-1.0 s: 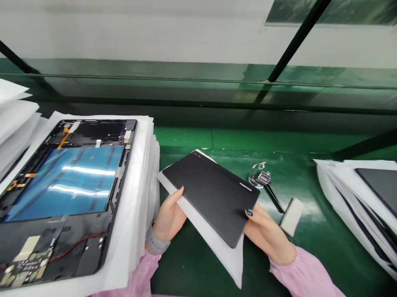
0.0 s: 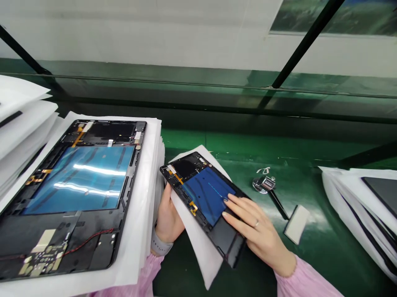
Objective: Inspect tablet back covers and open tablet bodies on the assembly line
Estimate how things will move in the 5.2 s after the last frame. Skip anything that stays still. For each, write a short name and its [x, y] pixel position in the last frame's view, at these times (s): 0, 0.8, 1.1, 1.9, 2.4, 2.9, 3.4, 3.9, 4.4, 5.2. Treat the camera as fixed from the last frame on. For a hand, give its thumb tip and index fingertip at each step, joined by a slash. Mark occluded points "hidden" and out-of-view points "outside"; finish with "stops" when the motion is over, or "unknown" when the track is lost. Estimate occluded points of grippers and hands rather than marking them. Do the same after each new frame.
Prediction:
black tablet back cover with blue film: [205, 202] [203, 201] [207, 205] [209, 203] [210, 206] [218, 215] [219, 216] [225, 221] [248, 213] [245, 214]
white foam sheet: [198, 243] [195, 264] [194, 274] [193, 267] [194, 272] [184, 267] [182, 260] [185, 252] [208, 242] [210, 246]
right hand: [244, 220]/[225, 214] [235, 229]/[232, 220] [240, 209]/[240, 214] [240, 215]/[243, 216] [253, 200]/[242, 185] [245, 208]/[234, 199] [244, 210]/[234, 201] [248, 225]/[241, 213] [267, 205]/[263, 196] [265, 208]/[260, 194]

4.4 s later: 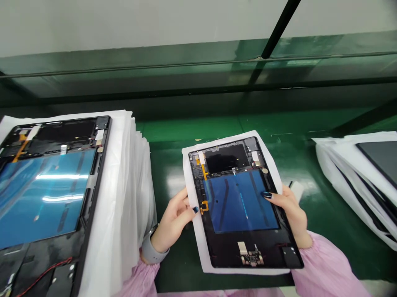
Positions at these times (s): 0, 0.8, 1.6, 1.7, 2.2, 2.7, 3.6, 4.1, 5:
black tablet back cover with blue film: [241, 202] [237, 204] [237, 209] [238, 209] [238, 211] [239, 211] [224, 219] [218, 216] [217, 209]
white foam sheet: [200, 239] [200, 244] [198, 248] [198, 247] [199, 249] [200, 250] [185, 239] [182, 237] [217, 254]
left hand: [199, 206]/[203, 186] [200, 207]/[202, 190] [200, 209]/[199, 188] [200, 210]/[199, 188] [199, 208]/[198, 187] [199, 209]/[199, 187] [179, 196]/[184, 190] [178, 195]/[181, 194] [188, 196]/[192, 192]
right hand: [260, 191]/[256, 181] [258, 194]/[253, 179] [262, 197]/[260, 185] [263, 198]/[259, 183] [263, 201]/[260, 186] [262, 199]/[259, 185] [250, 201]/[241, 187] [246, 190]/[235, 192] [261, 172]/[263, 159]

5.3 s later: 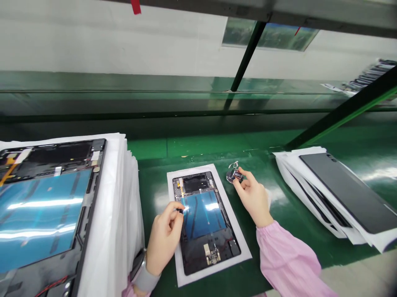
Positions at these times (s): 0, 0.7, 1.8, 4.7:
left hand: [179, 212]/[184, 213] [202, 200]/[205, 200] [207, 184]/[210, 187] unknown
right hand: [236, 179]/[236, 171] [219, 188]/[211, 183] [216, 191]/[211, 187] unknown

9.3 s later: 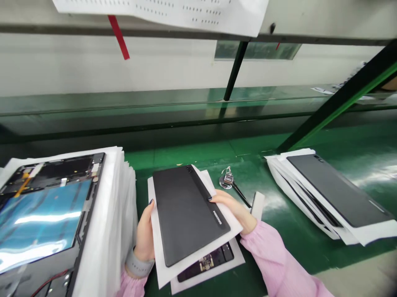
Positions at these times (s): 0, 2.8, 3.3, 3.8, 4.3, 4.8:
black tablet back cover with blue film: [188, 214] [196, 233] [195, 236] [195, 238] [192, 231] [181, 220]
white foam sheet: [167, 272] [197, 188] [196, 186] [196, 185] [183, 176] [158, 256]
right hand: [209, 201]/[208, 198] [229, 217]/[209, 195] [224, 209]/[214, 195] [222, 207]/[211, 192] [215, 192]/[214, 182] [205, 197]/[214, 208]

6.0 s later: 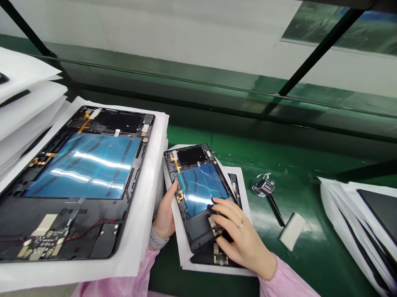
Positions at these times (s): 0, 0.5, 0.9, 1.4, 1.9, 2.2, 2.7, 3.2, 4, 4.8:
black tablet back cover with blue film: [200, 194] [199, 194] [199, 193] [199, 194] [202, 195] [207, 201] [210, 207] [214, 209] [219, 210] [222, 215]
white foam sheet: [181, 243] [183, 246] [182, 245] [182, 246] [178, 254] [175, 259] [178, 270] [185, 271] [180, 254] [180, 244]
left hand: [179, 179]/[196, 175] [177, 180]/[189, 174] stops
right hand: [225, 226]/[210, 220] [224, 227]/[215, 229] [223, 225]/[212, 229] [222, 226]/[214, 229] [233, 230]/[231, 217] [244, 198]/[239, 199] [247, 200]/[240, 187] [245, 201]/[238, 194] [250, 197]/[238, 192] [258, 209]/[244, 192]

